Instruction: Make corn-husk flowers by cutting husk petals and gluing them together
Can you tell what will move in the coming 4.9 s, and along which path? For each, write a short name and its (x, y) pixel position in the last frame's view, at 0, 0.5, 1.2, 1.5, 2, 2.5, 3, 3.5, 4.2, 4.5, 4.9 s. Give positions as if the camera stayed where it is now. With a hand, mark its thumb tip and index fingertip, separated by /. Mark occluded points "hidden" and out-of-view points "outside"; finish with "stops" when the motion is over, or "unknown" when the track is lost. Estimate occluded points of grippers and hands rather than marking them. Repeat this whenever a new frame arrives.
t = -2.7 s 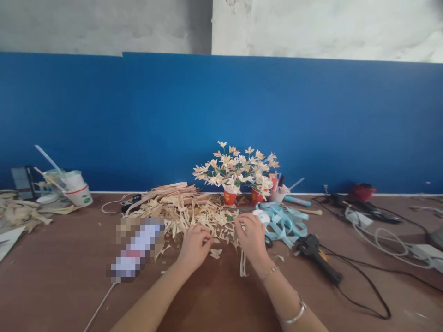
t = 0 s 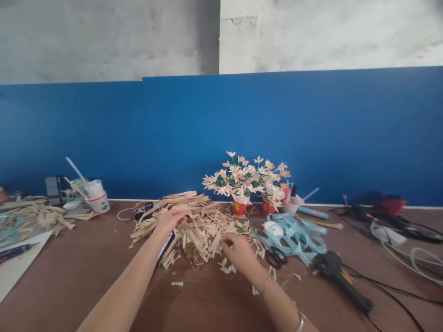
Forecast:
thin flower stem: hidden hidden hidden hidden hidden hidden hidden (176, 228) (216, 231) (219, 234) (226, 234)
left hand: (188, 212)/(189, 214) (186, 237)/(182, 238) (182, 225)/(179, 232) unknown
right hand: (225, 243)/(220, 248) (225, 245)/(220, 249) (225, 247)/(221, 250) (226, 248)/(221, 251) (228, 232)/(222, 227) (209, 258)/(200, 253) (213, 249)/(210, 253) (216, 245)/(212, 250) (223, 241)/(223, 244) (227, 243)/(227, 249) (236, 237)/(235, 249)

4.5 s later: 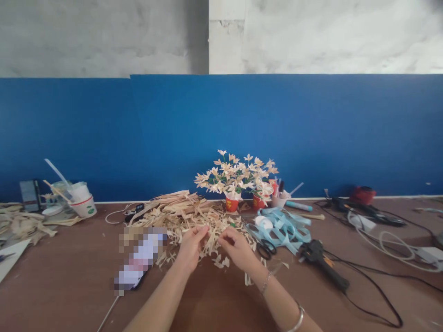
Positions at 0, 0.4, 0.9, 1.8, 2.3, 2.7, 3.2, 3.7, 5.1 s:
thin flower stem: (212, 231) (219, 230) (219, 238) (219, 236) (220, 243) (223, 239) (225, 239) (224, 240) (220, 243)
left hand: (209, 227)/(209, 231) (217, 233)/(219, 228) (219, 236)/(216, 243) (218, 235)/(212, 245) (220, 247)/(218, 253) (223, 246)/(228, 249) (224, 244)/(227, 247) (224, 244)/(226, 247) (217, 244)/(220, 245)
right hand: (219, 238)/(220, 244) (228, 232)/(228, 243) (224, 241)/(222, 245) (225, 240)/(224, 243) (221, 243)/(221, 248) (225, 236)/(227, 243) (224, 237)/(228, 242) (224, 236)/(223, 247) (224, 245)/(223, 248)

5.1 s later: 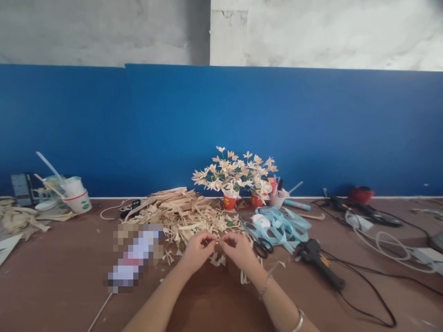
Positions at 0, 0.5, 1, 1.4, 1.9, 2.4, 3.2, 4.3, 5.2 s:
thin flower stem: (217, 241) (217, 240) (216, 237) (216, 234) (219, 228) (220, 235) (219, 235) stops
left hand: (214, 242)/(217, 243) (213, 241)/(214, 242) (213, 237)/(213, 242) (210, 238)/(210, 244) (213, 241)/(216, 227) (215, 241)/(219, 241) (214, 240)/(216, 242) (214, 236)/(215, 238) (220, 238)/(221, 246)
right hand: (221, 243)/(220, 246) (220, 241)/(219, 244) (219, 242)/(218, 234) (223, 237)/(219, 232) (224, 237)/(222, 227) (225, 238)/(221, 229) (228, 233)/(227, 225) (222, 238)/(219, 240) (222, 237)/(218, 239)

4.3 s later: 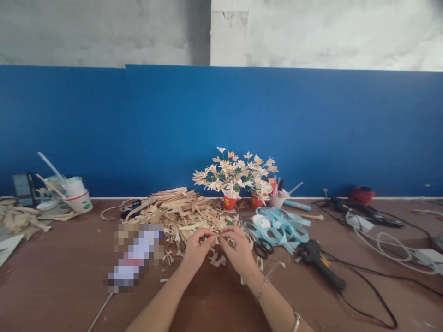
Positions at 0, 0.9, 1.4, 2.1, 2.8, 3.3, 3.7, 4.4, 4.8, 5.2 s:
black hot glue gun: (318, 262) (318, 262) (318, 262) (318, 262) (318, 262) (318, 262) (318, 262) (328, 253) (274, 236) (237, 248)
left hand: (214, 236)/(215, 239) (220, 239)/(221, 246) (225, 245)/(223, 240) (221, 242)/(222, 249) (226, 243)/(223, 246) (223, 243)/(222, 249) (218, 241)/(218, 246) (217, 239)/(216, 241) (217, 238)/(216, 241) (212, 237)/(214, 242)
right hand: (222, 238)/(219, 240) (222, 238)/(218, 239) (225, 234)/(223, 239) (226, 232)/(225, 240) (226, 233)/(228, 241) (223, 238)/(225, 243) (240, 229)/(240, 229) (320, 253)/(327, 249) (267, 238)/(265, 236) (233, 250)/(233, 251)

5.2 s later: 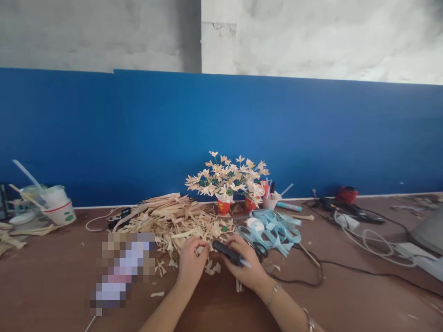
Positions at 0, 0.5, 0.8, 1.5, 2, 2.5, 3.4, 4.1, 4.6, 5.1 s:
black hot glue gun: (231, 255) (231, 255) (230, 255) (231, 254) (245, 253) (309, 261) stops
cut corn-husk petal piece: (214, 268) (214, 268) (214, 268) (214, 268) (214, 268) (214, 268) (217, 268) (217, 247) (217, 247) (220, 245)
left hand: (206, 244)/(208, 250) (207, 246)/(209, 251) (206, 246)/(209, 251) (207, 245)/(210, 248) (207, 245)/(207, 249) (207, 244)/(207, 248) (207, 246)/(208, 250) (211, 252)/(213, 255) stops
right hand: (228, 256)/(227, 258) (230, 258)/(228, 259) (231, 259)/(228, 258) (230, 257)/(229, 258) (250, 257)/(249, 253) (313, 267)/(313, 263) (220, 266)/(219, 267) (223, 247)/(220, 248) (223, 248)/(220, 249) (228, 240)/(221, 236)

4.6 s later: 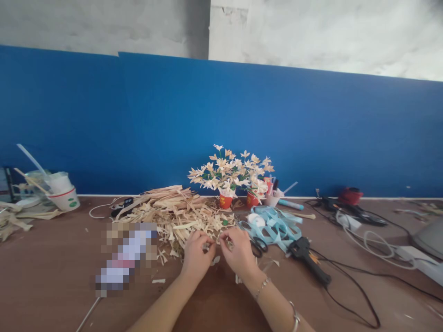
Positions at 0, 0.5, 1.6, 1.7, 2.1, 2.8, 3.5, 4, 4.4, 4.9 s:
black hot glue gun: (307, 258) (307, 258) (307, 258) (307, 258) (307, 258) (307, 258) (306, 253) (288, 229) (235, 247) (230, 248)
thin flower stem: (215, 242) (216, 242) (217, 242) (218, 242) (219, 244) (218, 244) (218, 241) (215, 237) (211, 235) (210, 234)
cut corn-husk petal piece: (219, 240) (221, 237) (221, 239) (221, 239) (222, 240) (221, 240) (221, 238) (218, 234) (213, 234) (212, 233)
left hand: (212, 244)/(214, 247) (213, 243)/(215, 246) (215, 245)/(219, 244) (216, 246)/(219, 244) (218, 248)/(221, 248) (217, 246)/(218, 247) (217, 243)/(217, 245) (215, 238)/(213, 241) (212, 234)/(210, 239) (212, 235)/(210, 238)
right hand: (224, 240)/(221, 241) (229, 233)/(222, 229) (225, 236)/(224, 241) (225, 235)/(225, 242) (226, 236)/(227, 243) (236, 227)/(234, 231) (309, 259)/(312, 255) (278, 231)/(279, 231) (230, 245)/(230, 246) (230, 251)/(228, 249)

